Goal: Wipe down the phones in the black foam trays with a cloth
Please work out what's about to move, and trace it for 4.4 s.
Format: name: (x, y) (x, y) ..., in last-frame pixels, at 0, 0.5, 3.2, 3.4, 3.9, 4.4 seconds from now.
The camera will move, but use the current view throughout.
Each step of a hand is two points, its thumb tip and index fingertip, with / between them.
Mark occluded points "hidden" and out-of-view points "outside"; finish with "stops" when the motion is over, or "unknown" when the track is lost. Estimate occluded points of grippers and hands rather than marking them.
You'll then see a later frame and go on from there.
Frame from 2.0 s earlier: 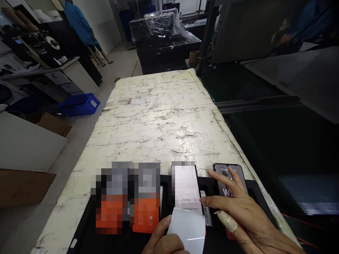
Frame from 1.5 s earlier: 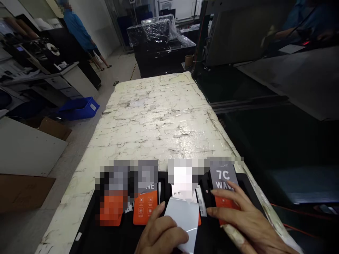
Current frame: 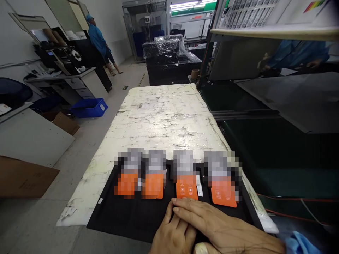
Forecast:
left hand: (199, 239)/(198, 217) (200, 229)/(200, 215) (189, 213)/(191, 218) (187, 213)/(191, 217) (188, 216)/(192, 217) (186, 214)/(191, 219)
right hand: outside/(176, 209) outside/(174, 205) (184, 166)/(174, 146) (182, 164)/(173, 146) (194, 210)/(207, 209) (179, 181)/(194, 183)

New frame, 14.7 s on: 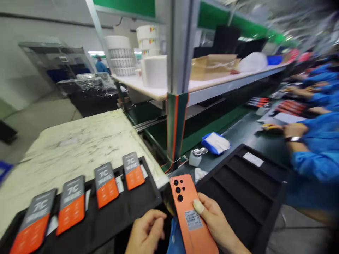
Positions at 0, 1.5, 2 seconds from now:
orange-backed phone: (192, 217) (157, 232) (161, 223)
left hand: (160, 220)/(165, 226) (140, 227)/(144, 240) (145, 218)/(146, 233)
right hand: (194, 200)/(188, 204) (157, 212)/(152, 218) (163, 206)/(156, 208)

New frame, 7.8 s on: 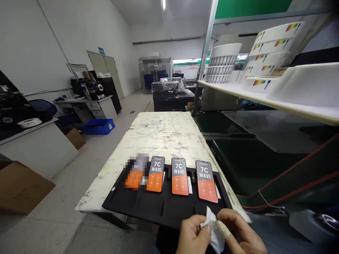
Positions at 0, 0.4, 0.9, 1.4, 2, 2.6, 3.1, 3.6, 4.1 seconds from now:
small white wiping cloth: (214, 229) (204, 217) (188, 180) (178, 167) (172, 174) (171, 183) (170, 173) (172, 158) (178, 156)
left hand: (213, 226)/(217, 226) (198, 213)/(195, 199) (188, 209)/(187, 195) (195, 209)/(184, 194) (195, 210)/(185, 197) (198, 217)/(184, 201) (196, 214)/(184, 199) (194, 212)/(184, 199) (194, 215)/(185, 200)

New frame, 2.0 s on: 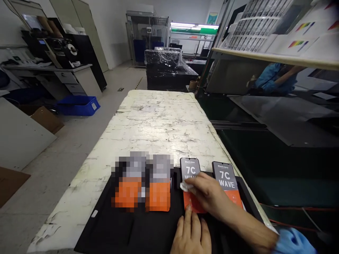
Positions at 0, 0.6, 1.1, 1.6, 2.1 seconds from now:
small white wiping cloth: (185, 186) (186, 204) (183, 186) (185, 163) (192, 158)
left hand: outside/(205, 221) outside/(203, 225) (226, 253)/(203, 224) (225, 253)/(204, 224) (219, 248)/(204, 223)
right hand: (192, 187)/(185, 185) (193, 201)/(185, 201) (191, 187)/(184, 186) (191, 167)/(185, 168) (196, 161)/(191, 160)

